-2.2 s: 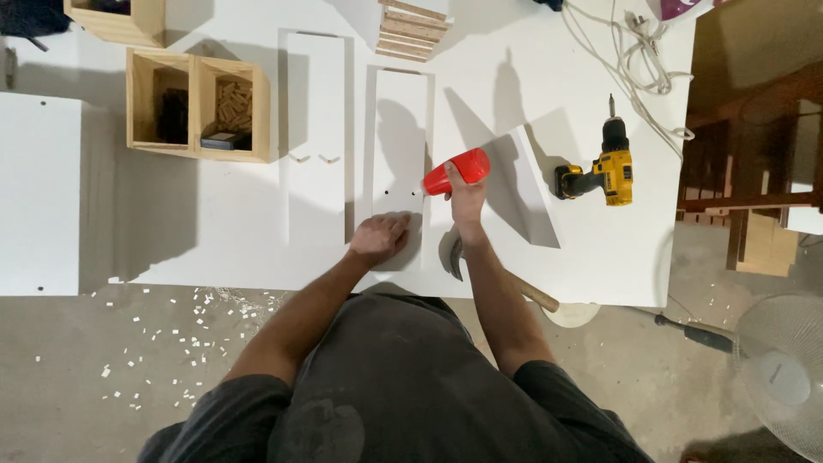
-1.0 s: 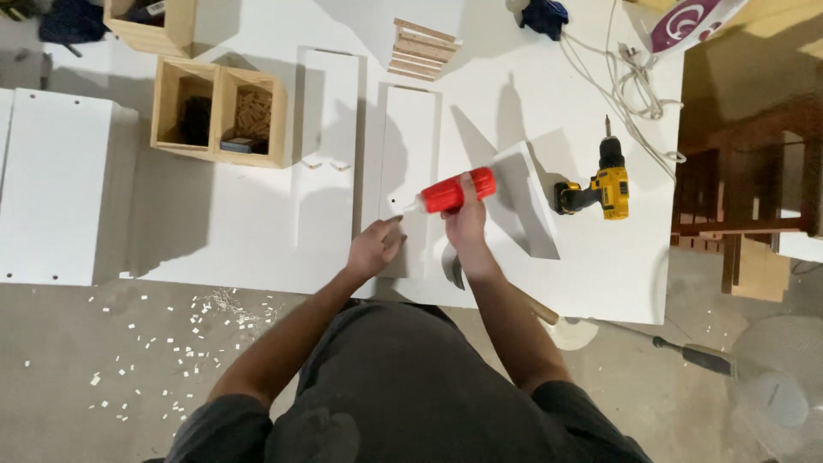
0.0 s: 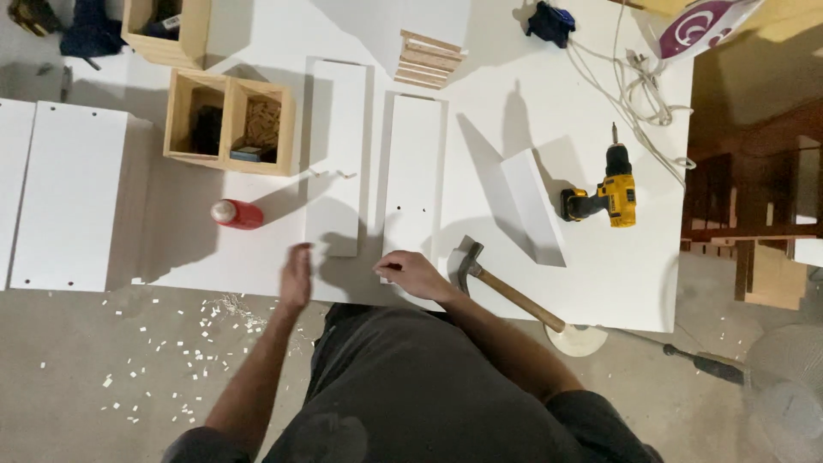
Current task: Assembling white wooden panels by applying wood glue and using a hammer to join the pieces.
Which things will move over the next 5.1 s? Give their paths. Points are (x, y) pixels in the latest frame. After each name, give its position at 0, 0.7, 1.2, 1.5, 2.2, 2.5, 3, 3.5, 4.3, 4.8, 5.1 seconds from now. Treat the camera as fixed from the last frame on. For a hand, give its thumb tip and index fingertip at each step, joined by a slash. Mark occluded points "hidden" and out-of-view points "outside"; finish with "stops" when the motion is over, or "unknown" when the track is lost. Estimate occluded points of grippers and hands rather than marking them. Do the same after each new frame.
claw hammer with wooden handle: (509, 292) (509, 292) (509, 292) (509, 292) (509, 292) (507, 282) (488, 266) (466, 256) stops
small wooden dowel: hidden (429, 225) (435, 207) stops
left hand: (306, 247)/(308, 242) (424, 199)/(432, 212) (425, 252)/(428, 243) stops
right hand: (375, 271)/(378, 268) (428, 232)/(427, 226) (434, 209)/(432, 202) (432, 209)/(431, 206) (431, 209)/(430, 208) (478, 256)/(487, 248) (468, 247)/(477, 254) (447, 232)/(453, 235) stops

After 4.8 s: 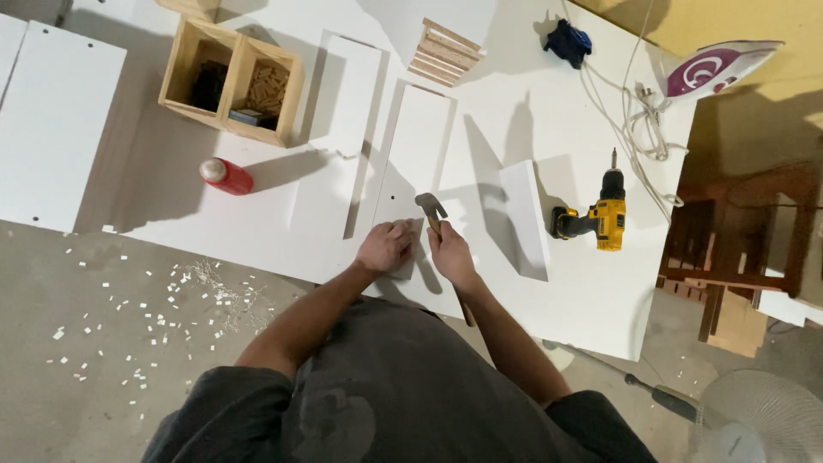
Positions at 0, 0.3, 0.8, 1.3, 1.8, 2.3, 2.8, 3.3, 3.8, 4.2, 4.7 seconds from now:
red glue bottle: (228, 176) (228, 176) (228, 176) (228, 176) (228, 176) (228, 176) (228, 176) (228, 176) (228, 176) (228, 176) (255, 192)
claw hammer with wooden handle: (450, 257) (450, 255) (451, 257) (485, 282) (497, 307) (498, 311) (501, 305) (533, 295) stops
small white panel with edge holes: (525, 219) (525, 219) (525, 219) (525, 219) (525, 219) (527, 226) (527, 234) (489, 229) (337, 267) (246, 342) (206, 313)
left hand: (410, 248)/(411, 239) (411, 249)/(411, 240) (410, 246)/(412, 238) (413, 244)/(417, 235) (426, 245)/(429, 238) (542, 237)/(542, 241) (539, 243)/(528, 221) (508, 244)/(495, 223) (316, 263)/(312, 267) (236, 346)/(229, 342) (172, 319)/(189, 308)
right hand: (430, 231)/(437, 232) (432, 231)/(438, 232) (434, 229)/(438, 230) (469, 274)/(480, 264) (488, 294)/(497, 286) (525, 273)/(534, 278) (494, 304)/(504, 286) (566, 274)/(577, 266) (465, 266)/(440, 269) (301, 271)/(307, 268) (231, 219)/(247, 188)

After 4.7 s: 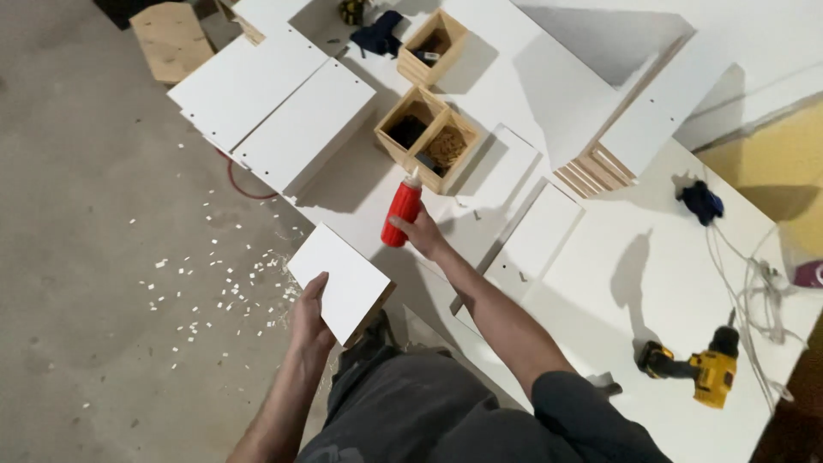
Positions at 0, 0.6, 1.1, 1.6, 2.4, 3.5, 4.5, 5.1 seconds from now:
red glue bottle: (403, 211) (738, 343) (722, 387) (648, 339) (633, 319) (610, 315) (649, 309) (661, 306)
small white panel with edge holes: (339, 283) (454, 269) (478, 274) (464, 229) (506, 274) (500, 269) (506, 275) (506, 275)
left hand: (328, 273)/(329, 273) (437, 255)/(438, 257) (469, 260)/(469, 265) (473, 237)/(458, 226) (494, 267)/(492, 274) stops
right hand: (386, 222)/(402, 205) (754, 357)/(766, 321) (557, 312)/(599, 292) (623, 329)/(682, 320) (623, 329)/(670, 294) (586, 319)/(636, 295) (634, 307)/(680, 287) (651, 303)/(695, 287)

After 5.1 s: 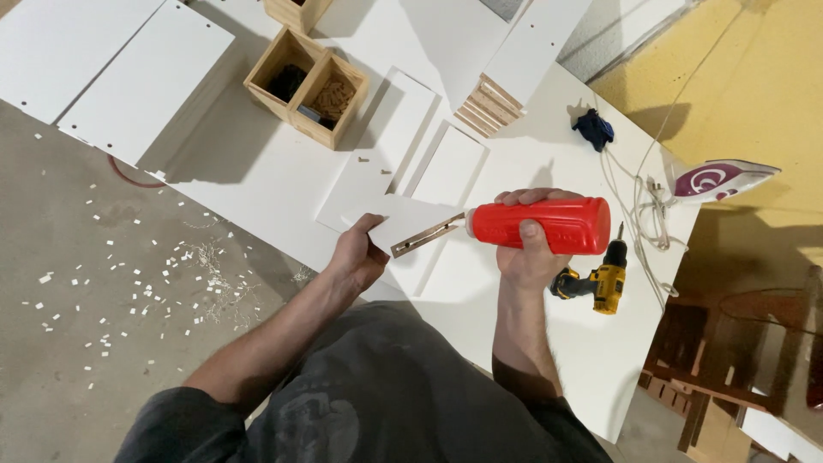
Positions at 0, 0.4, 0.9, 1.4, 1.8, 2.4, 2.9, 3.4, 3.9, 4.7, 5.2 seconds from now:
red glue bottle: (536, 225) (546, 228) (526, 241) (521, 240) (522, 241) (522, 243) (527, 259) (481, 262) (482, 266) (477, 271) (473, 272)
right hand: (520, 222)/(557, 199) (530, 222)/(570, 200) (501, 241)/(547, 216) (495, 239)/(539, 214) (496, 241)/(540, 215) (493, 242)/(539, 217) (498, 266)/(548, 234) (454, 271)/(497, 236) (453, 275)/(496, 243) (447, 283)/(492, 247) (445, 280)/(488, 246)

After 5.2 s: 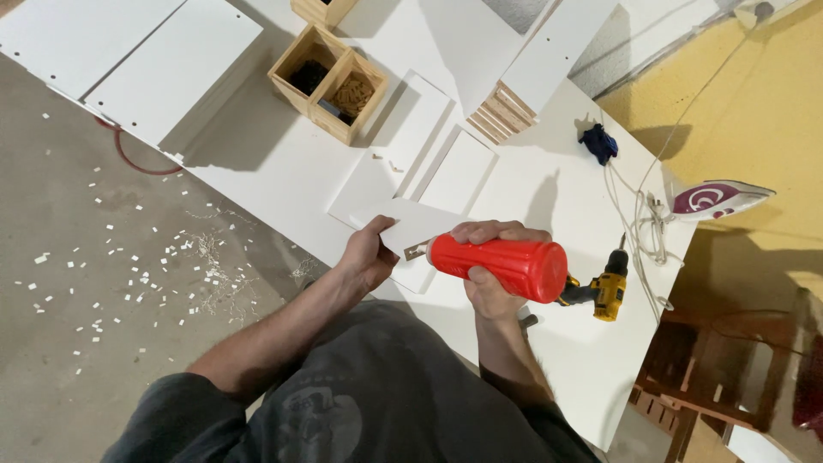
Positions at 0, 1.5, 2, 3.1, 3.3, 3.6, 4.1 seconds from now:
red glue bottle: (495, 262) (503, 268) (566, 277) (557, 234) (553, 234) (554, 236) (576, 229)
left hand: (396, 220)/(394, 230) (398, 220)/(397, 229) (396, 205)/(395, 209) (421, 247)/(425, 227) stops
right hand: (466, 269)/(511, 238) (474, 277)/(522, 244) (565, 292)/(600, 252) (544, 243)/(582, 198) (535, 241)/(574, 200) (538, 240)/(575, 203) (570, 227)/(599, 197)

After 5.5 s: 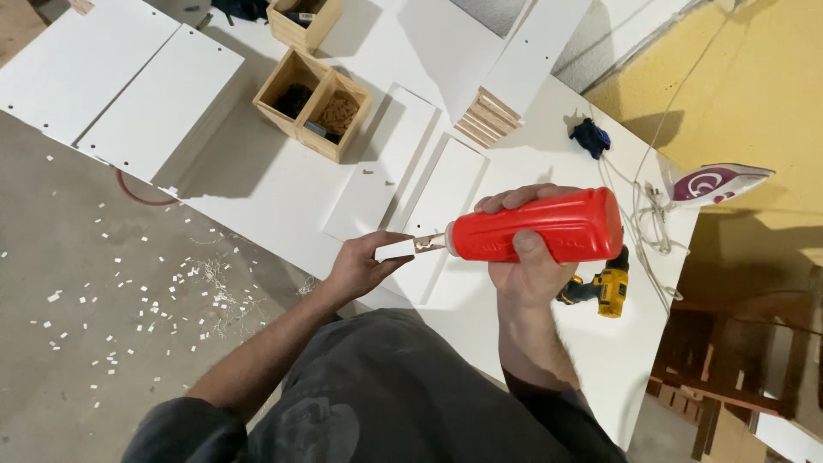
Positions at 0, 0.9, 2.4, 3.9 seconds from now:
red glue bottle: (532, 230) (531, 231) (580, 207) (535, 235)
small white panel with edge holes: (406, 247) (407, 250) (421, 243) (406, 135)
left hand: (408, 259)/(410, 237) (409, 260)/(410, 239) (407, 262)/(404, 242) (421, 129)/(401, 118)
right hand: (512, 235)/(548, 198) (514, 234)/(546, 198) (623, 198)/(588, 178) (465, 197)/(454, 195)

